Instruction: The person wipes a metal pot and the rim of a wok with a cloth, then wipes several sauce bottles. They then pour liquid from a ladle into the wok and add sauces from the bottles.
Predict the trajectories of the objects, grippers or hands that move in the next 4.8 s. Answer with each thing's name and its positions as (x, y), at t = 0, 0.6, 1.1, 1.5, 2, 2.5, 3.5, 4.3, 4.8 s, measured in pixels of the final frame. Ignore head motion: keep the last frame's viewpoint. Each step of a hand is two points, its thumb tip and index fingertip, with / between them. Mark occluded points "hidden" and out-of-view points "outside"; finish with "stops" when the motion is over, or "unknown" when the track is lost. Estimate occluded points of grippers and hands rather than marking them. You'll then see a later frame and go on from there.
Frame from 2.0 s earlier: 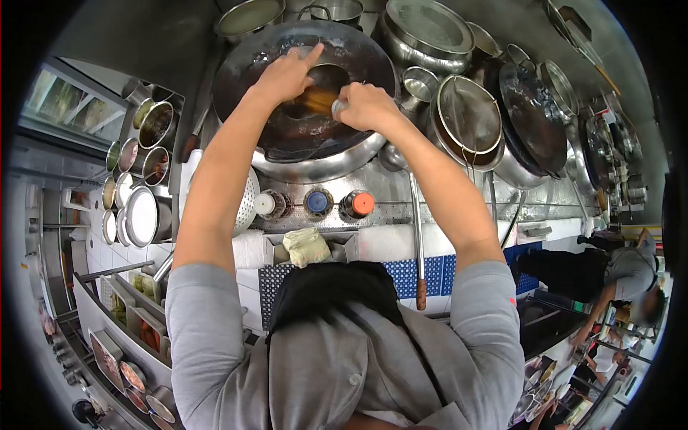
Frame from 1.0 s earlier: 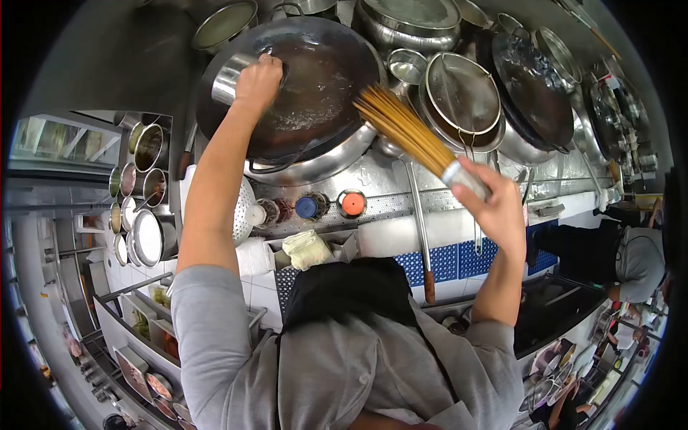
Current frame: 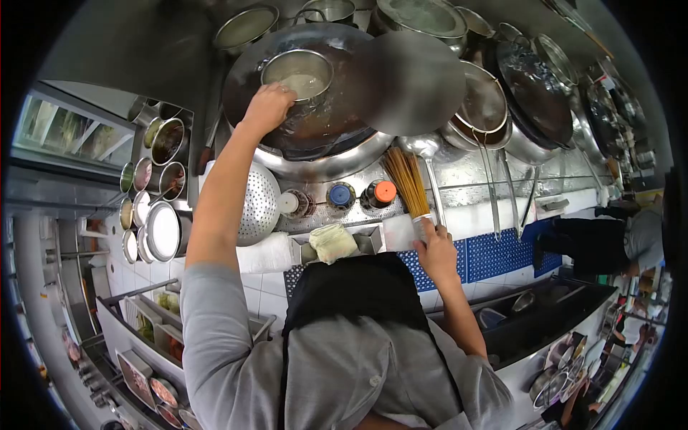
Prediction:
small stainless steel pot: (297, 77) (284, 58) (245, 31) (236, 28) (243, 19) (250, 23) (297, 40) (294, 34) (331, 67)
pale green wiping cloth: hidden hidden hidden (420, 375) (420, 375) (420, 375) hidden (374, 370) (353, 379)
long steel ladle with wooden handle: (435, 193) (440, 225) stops
left hand: (290, 101)/(292, 97) (243, 68)/(247, 65) (215, 63)/(220, 55) (213, 56)/(222, 48) (231, 34)/(241, 29) (228, 42)/(238, 35) (290, 29)/(303, 30) (253, 34)/(263, 31) (270, 79)/(287, 73)
right hand: (420, 244)/(427, 219) (433, 290)/(444, 282) (392, 338)/(390, 337) (380, 331)/(380, 329) (363, 359)/(360, 358) (358, 372)/(357, 372) (393, 368)/(391, 368) (376, 363)/(371, 363) (367, 367)/(361, 360)

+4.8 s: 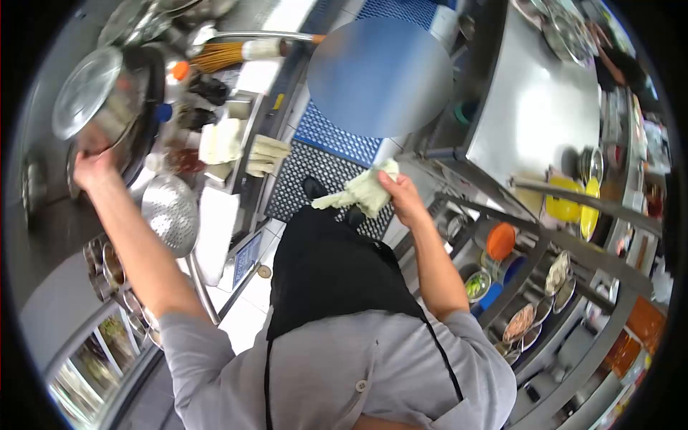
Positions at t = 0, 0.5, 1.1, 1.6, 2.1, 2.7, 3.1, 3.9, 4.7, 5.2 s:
small stainless steel pot: (97, 99) (86, 129) (52, 175) (84, 247) (93, 241) (105, 234) (100, 252) (99, 256) (106, 251) (109, 257)
pale green wiping cloth: (365, 191) (284, 96) (168, 18) (136, 50) (63, 244) (121, 183) (65, 239) (101, 216) (58, 255) (87, 178)
left hand: (84, 148)/(88, 134) (77, 160)/(78, 157) (52, 195)/(51, 192) (106, 230)/(95, 224) (81, 243)/(93, 245) (96, 274)/(108, 273) (83, 266)/(96, 274) (103, 302)/(101, 291) (111, 277)/(108, 267) (125, 260)/(117, 254)
right hand: (379, 174)/(370, 178) (322, 53)/(307, 57) outside/(157, 26) (127, 31)/(122, 48) (85, 239)/(63, 224) (88, 201)/(100, 210) (67, 229)/(78, 228) (79, 203)/(82, 219) (77, 251)/(66, 254) (81, 163)/(82, 172)

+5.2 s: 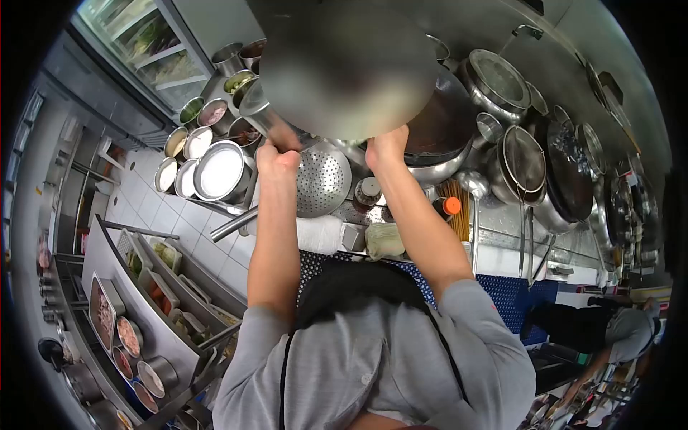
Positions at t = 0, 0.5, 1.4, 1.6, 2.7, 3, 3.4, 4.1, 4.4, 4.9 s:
small stainless steel pot: (271, 112) (288, 105) (334, 91) (323, 118) (330, 117) (336, 122) (345, 122) (340, 130) (332, 112) (332, 109)
pale green wiping cloth: (371, 116) (320, 91) (315, 137) (321, 160) (319, 118) (345, 107) (345, 95) (350, 82) (334, 150) (325, 146)
left hand: (269, 135)/(274, 123) (288, 112)/(268, 102) (304, 107)/(293, 90) (288, 105)/(281, 81) (294, 117)/(291, 93) (309, 115)/(301, 90) (318, 117)/(309, 92) (305, 130)/(300, 102) (302, 119)/(285, 91) (305, 127)/(283, 98)
right hand: (386, 104)/(373, 97) (311, 117)/(320, 122) (335, 146)/(330, 136) (346, 158)/(340, 151) (341, 122)/(340, 116) (352, 120)/(345, 114) (352, 123)/(348, 115) (358, 110)/(348, 107) (357, 165)/(343, 155) (358, 151)/(339, 154)

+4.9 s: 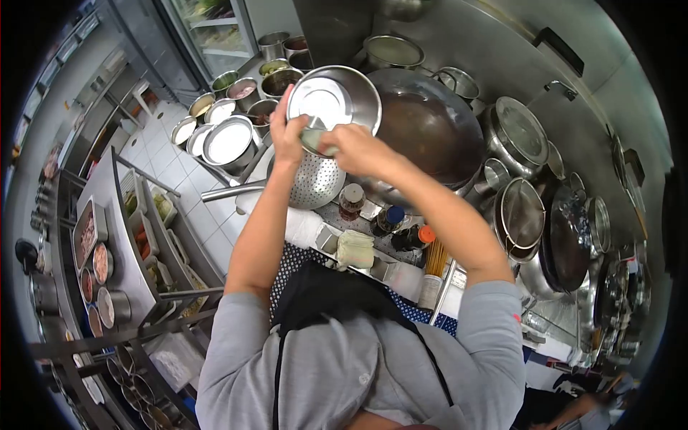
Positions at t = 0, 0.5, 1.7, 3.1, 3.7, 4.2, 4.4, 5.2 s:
small stainless steel pot: (333, 110) (303, 108) (250, 57) (255, 59) (249, 58) stops
pale green wiping cloth: (316, 140) (346, 71) (356, 213) (295, 141) (280, 45) (277, 64) (276, 69) (288, 127)
left hand: (304, 119)/(294, 89) (262, 114)/(280, 107) (233, 62)/(230, 64) (239, 64)/(236, 63) (236, 64)/(229, 53) (232, 66)/(226, 63) (235, 72)/(228, 71) (228, 50)/(224, 49)
right hand: (343, 153)/(327, 151) (354, 62)/(343, 50) (362, 192)/(369, 188) (284, 115)/(287, 120) (268, 36)/(271, 30) (262, 52)/(267, 48) (260, 55)/(266, 53) (270, 93)/(271, 111)

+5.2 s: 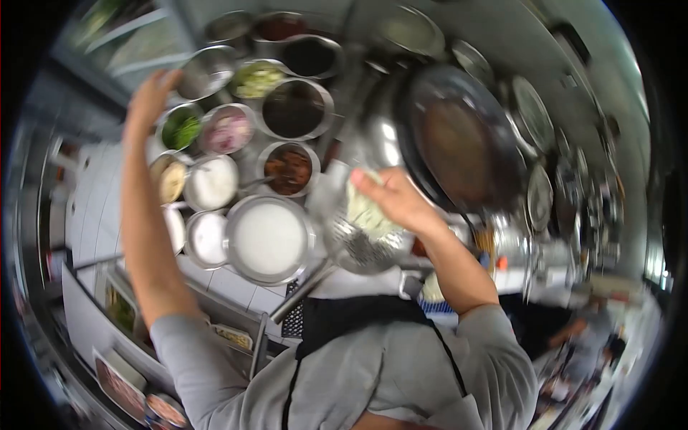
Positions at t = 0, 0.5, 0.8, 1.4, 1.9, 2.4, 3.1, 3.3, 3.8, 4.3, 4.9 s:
pale green wiping cloth: (368, 204) (487, 312) (495, 306) (445, 284) (382, 247) (382, 247) (382, 247) (382, 247) (382, 247) hidden hidden
white-capped bottle of amber liquid: (428, 249) (428, 249) (428, 249) (409, 237) (381, 215) (483, 155) (468, 134) (468, 135) (475, 137) (475, 135) (459, 120)
long steel ladle with wooden handle: (494, 254) (494, 254) (494, 254) (494, 254) (494, 254) (497, 263) (546, 156) (553, 154) (556, 185) (540, 198) (514, 215)
left hand: (177, 73)/(163, 71) (449, 259)/(457, 229) (464, 274)/(468, 252) (450, 271)/(437, 251) (418, 246)/(404, 222) (526, 166)/(512, 145) (503, 142)/(496, 126) (501, 142)/(497, 125) (508, 126)/(500, 119) (509, 141)/(498, 121) (496, 127)/(485, 108)
right hand: (353, 177)/(355, 202) (505, 307)/(495, 311) (519, 293)/(502, 299) (458, 288)/(453, 277) (503, 295)/(496, 300) (493, 301)/(498, 294) (552, 174)/(549, 176) (568, 170)/(568, 175) (584, 217)/(578, 216) (557, 239)/(552, 226) (539, 236)/(532, 236)

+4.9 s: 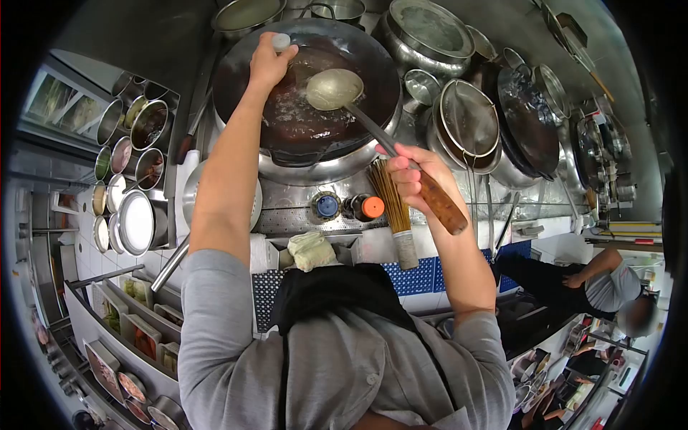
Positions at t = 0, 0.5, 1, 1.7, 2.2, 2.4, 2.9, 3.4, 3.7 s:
white-capped bottle of amber liquid: (286, 64) (320, 63) (313, 70) (319, 68) (315, 67) (315, 69) (319, 67) stops
long steel ladle with wooden handle: (382, 137) (430, 87) (417, 85) (410, 89) (409, 125) (432, 111) (449, 71) (467, 63) (481, 64)
left hand: (297, 48)/(278, 38) (326, 44)/(324, 38) (313, 35)/(314, 37) (322, 27)/(312, 29) (328, 54)/(317, 37) (317, 39)/(317, 34) (334, 55)/(312, 38) (327, 60)/(325, 39) (338, 53)/(325, 38)
right hand: (400, 146)/(385, 149) (460, 108)/(435, 104) (409, 113)/(396, 108) (405, 124)/(408, 105) (425, 142)/(406, 143) (452, 134)/(430, 132) (439, 99)/(429, 90) (465, 58)/(466, 65) (491, 64)/(471, 62)

